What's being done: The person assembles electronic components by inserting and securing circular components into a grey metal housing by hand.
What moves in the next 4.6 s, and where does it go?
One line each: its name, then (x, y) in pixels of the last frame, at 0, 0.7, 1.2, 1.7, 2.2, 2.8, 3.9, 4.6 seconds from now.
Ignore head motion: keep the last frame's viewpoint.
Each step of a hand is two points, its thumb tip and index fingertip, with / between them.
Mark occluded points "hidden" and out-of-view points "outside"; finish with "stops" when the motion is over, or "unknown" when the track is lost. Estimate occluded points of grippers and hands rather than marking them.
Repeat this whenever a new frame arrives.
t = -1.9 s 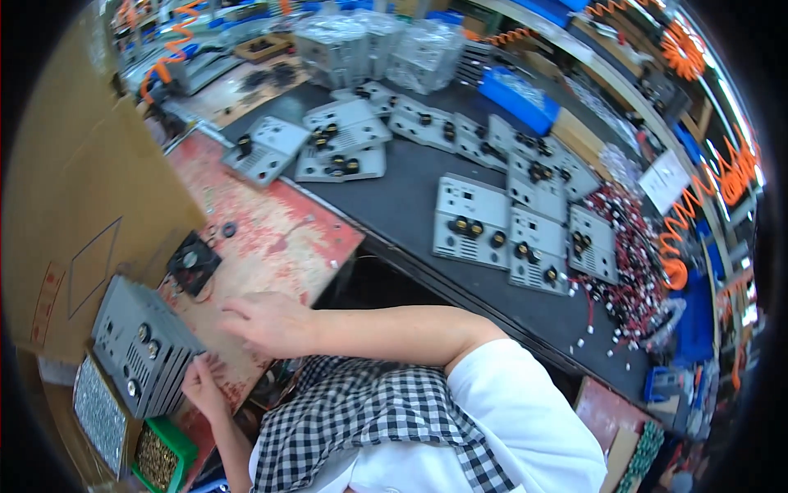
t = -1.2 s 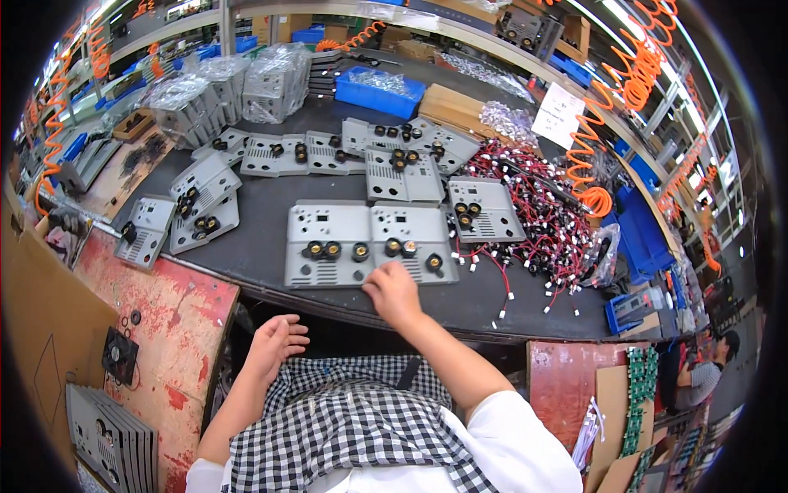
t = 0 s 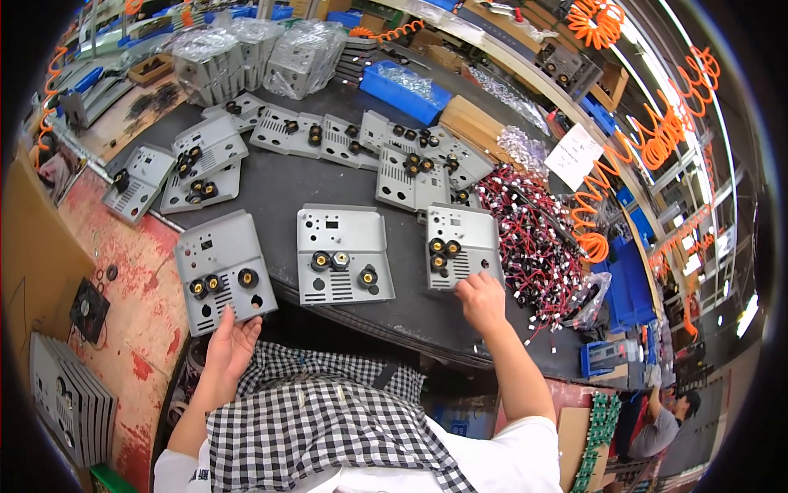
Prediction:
grey metal housing panel: (224, 271) (226, 265) (224, 265) (224, 265) (224, 265) (239, 263) (236, 263) (231, 262)
grey metal housing panel: (463, 246) (418, 257) stops
black round socket with brass core: (248, 279) (253, 265) (259, 298) (263, 301) (257, 308) (269, 288) (266, 291) (262, 289)
black round socket with brass core: (213, 283) (217, 273) (216, 276) (216, 276) (216, 276) (232, 274) (229, 275) (225, 273)
black round socket with brass core: (198, 288) (203, 280) (201, 283) (201, 283) (201, 283) (216, 281) (212, 282) (208, 281)
left hand: (226, 306)/(243, 300) (238, 296)/(259, 289) (270, 327)/(261, 315) (259, 306)/(266, 303) (246, 309)/(253, 304) (263, 304)/(266, 297) (260, 306)/(269, 295) (255, 304)/(267, 290)
right hand: (463, 292)/(462, 292) (283, 285)/(272, 256) (267, 309)/(255, 282) (275, 304)/(273, 289) (273, 312)/(264, 278) (265, 290)/(261, 271) (274, 294)/(266, 285) (267, 284)/(264, 279)

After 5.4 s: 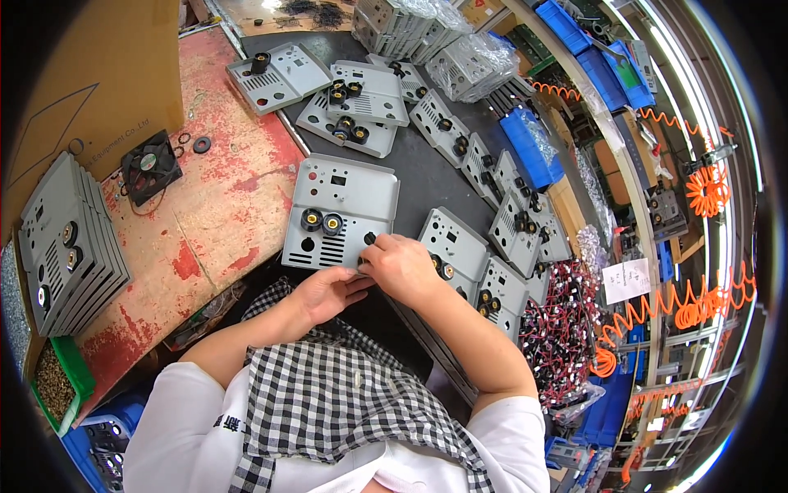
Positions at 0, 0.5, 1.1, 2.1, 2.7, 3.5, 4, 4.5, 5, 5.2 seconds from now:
black round socket with brass core: (332, 223) (333, 223) (333, 223) (374, 274) (347, 284) (340, 283) (365, 249) stops
left hand: (350, 272)/(364, 267) (352, 271)/(364, 267) (354, 272)/(367, 264) (362, 289)/(366, 277) (366, 271)/(375, 271) (327, 273)/(338, 273) (348, 243)/(361, 246) (349, 236)/(363, 240) stops
right hand: (368, 269)/(370, 261) (373, 270)/(367, 258) (386, 259)/(384, 253) (374, 290)/(368, 260) (356, 305)/(354, 278) (366, 269)/(373, 250) (367, 278)/(371, 260) (371, 258)/(366, 245) (369, 250)/(375, 237) (375, 238)/(384, 229)

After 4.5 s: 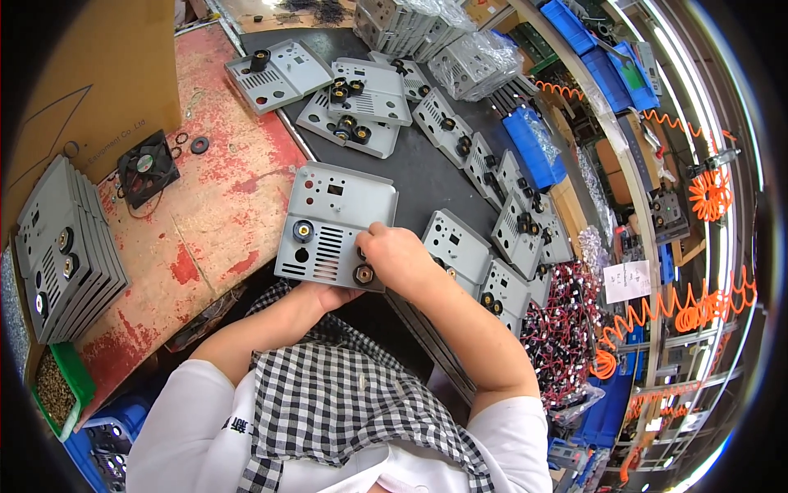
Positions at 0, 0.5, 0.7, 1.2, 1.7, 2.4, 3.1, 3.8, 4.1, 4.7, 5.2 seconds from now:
grey metal housing panel: (336, 227) (337, 226) (338, 226) (338, 222) (339, 215) (339, 215) (339, 215) (339, 227) (339, 225) (353, 233) (351, 229)
black round socket with brass core: (366, 250) (368, 249) (369, 251) (366, 247) hidden hidden hidden hidden (371, 250) (385, 265) (384, 257)
black round socket with brass core: (303, 230) (304, 229) (306, 229) (304, 225) (328, 242) (356, 256) (310, 253) (306, 263) (306, 268) (317, 281) (315, 280)
left hand: (350, 237)/(365, 242) (353, 238)/(368, 239) (351, 237)/(366, 238) (350, 234)/(368, 237) (331, 304)/(334, 298) (350, 258)/(353, 257) (293, 249)/(304, 251) (293, 262)/(312, 256) (298, 281)/(314, 265) (306, 299)/(321, 278) (306, 293)/(320, 271)
right hand: (373, 260)/(367, 247) (371, 251)/(377, 238) (377, 241)/(386, 231) (366, 248)/(368, 236) (325, 261)/(326, 228) (361, 260)/(365, 248) (322, 263)/(321, 232) (328, 268)/(325, 246) (316, 276)/(311, 260) (315, 289)/(323, 277) (329, 276)/(328, 267)

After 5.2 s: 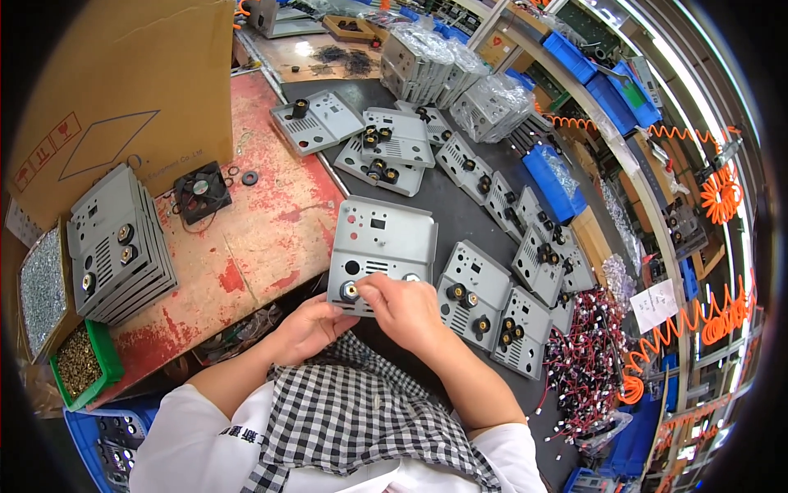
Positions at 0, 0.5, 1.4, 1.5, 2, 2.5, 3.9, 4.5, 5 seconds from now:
grey metal housing panel: (383, 255) (340, 223) (101, 241) (104, 230) stops
grey metal housing panel: (398, 138) (398, 138) (398, 138) (398, 138) (398, 138) (398, 138) (398, 138) (315, 195) (376, 175)
grey metal housing panel: (379, 170) (379, 170) (379, 170) (379, 170) (379, 170) (382, 168) (410, 241) (404, 245) (364, 259)
black round socket with brass core: hidden (372, 274) (119, 254) (121, 243) stops
black round socket with brass core: (411, 280) (372, 248) (118, 231) (121, 223) stops
black round socket with brass core: (350, 292) (304, 266) (82, 282) (82, 274) stops
black round socket with brass core: hidden hidden hidden hidden hidden hidden hidden (406, 280) (387, 296)
left hand: (341, 309)/(355, 292) (300, 289)/(313, 261) (253, 262)/(249, 254) (252, 264)/(250, 257) (259, 284)/(258, 279) (282, 278)/(283, 280) (364, 249)/(371, 249) (371, 262)/(376, 258) (350, 303)/(356, 290)
right hand: (361, 290)/(361, 284) (374, 295)/(375, 290) (144, 275)/(127, 267) (150, 277)/(128, 265) (310, 211)/(307, 194) (356, 190)/(358, 181) (413, 272)/(413, 265) (360, 229)/(365, 218) (411, 209)/(418, 203)

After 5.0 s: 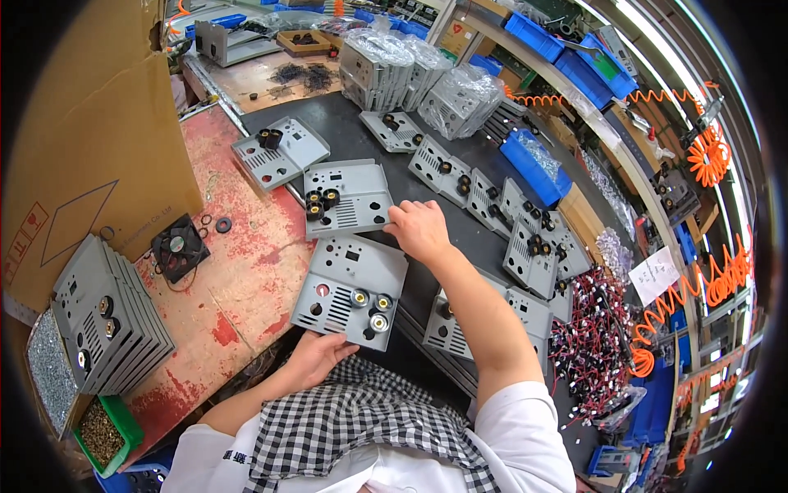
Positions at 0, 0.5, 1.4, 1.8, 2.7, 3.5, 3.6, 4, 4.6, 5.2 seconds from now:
grey metal housing panel: (348, 198) (367, 188) stops
grey metal housing panel: (350, 291) (353, 284) (361, 275) stops
black round socket with brass core: (379, 322) (383, 313) (385, 297) (391, 315) (373, 324) (371, 340) (373, 341) (392, 314) stops
black round socket with brass core: (383, 302) (384, 291) (342, 276) stops
left hand: (344, 335)/(347, 321) (352, 332)/(356, 317) (374, 343)/(381, 340) (392, 325)/(386, 320) (374, 319)/(382, 318) (359, 340)/(362, 340) (360, 338)/(365, 337) (383, 314)/(390, 308) (376, 322)/(389, 316) (374, 324)/(386, 319)
right hand: (389, 229)/(395, 222) (397, 227)/(403, 224) (382, 309)/(386, 284) (394, 328)/(403, 311) (375, 347)/(371, 331) (383, 348)/(385, 327) (393, 336)/(397, 314) (396, 314)/(397, 297) (395, 320)/(389, 311) (389, 322)/(393, 311)

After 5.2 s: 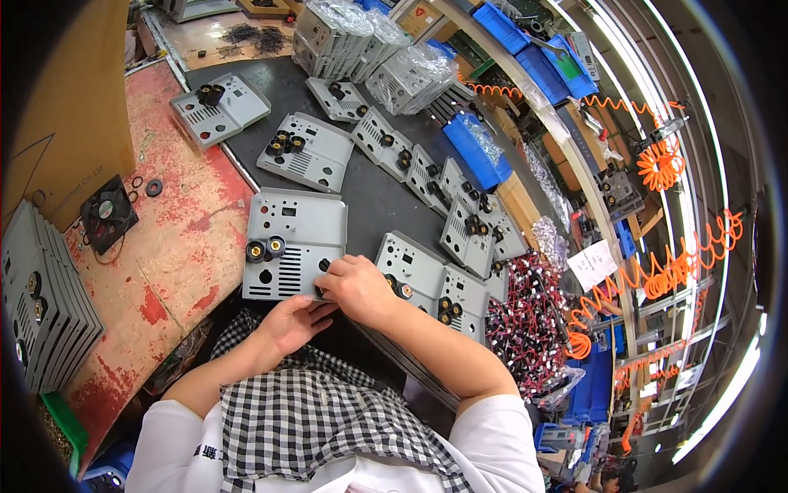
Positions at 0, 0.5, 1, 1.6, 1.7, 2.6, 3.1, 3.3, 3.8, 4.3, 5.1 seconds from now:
black round socket with brass core: (275, 245) (277, 247) (273, 247) (318, 286) (311, 291) (310, 291) (300, 311) (306, 302) (320, 278) stops
left hand: (307, 298)/(320, 293) (308, 301)/(324, 293) (308, 300)/(321, 291) (316, 305)/(308, 295) (315, 298)/(308, 286) (291, 289)/(300, 285) (286, 307)/(291, 300) (297, 263)/(311, 261) (308, 272)/(327, 272) (298, 268)/(315, 267) (300, 267)/(313, 267)
right hand: (323, 296)/(328, 284) (336, 285)/(335, 277) (305, 275)/(307, 253) (311, 298)/(316, 270) (311, 300)/(313, 272) (323, 303)/(321, 264) (324, 294)/(325, 271) (328, 286)/(330, 265) (330, 292)/(325, 274) (326, 285)/(325, 277) (323, 267)/(328, 255)

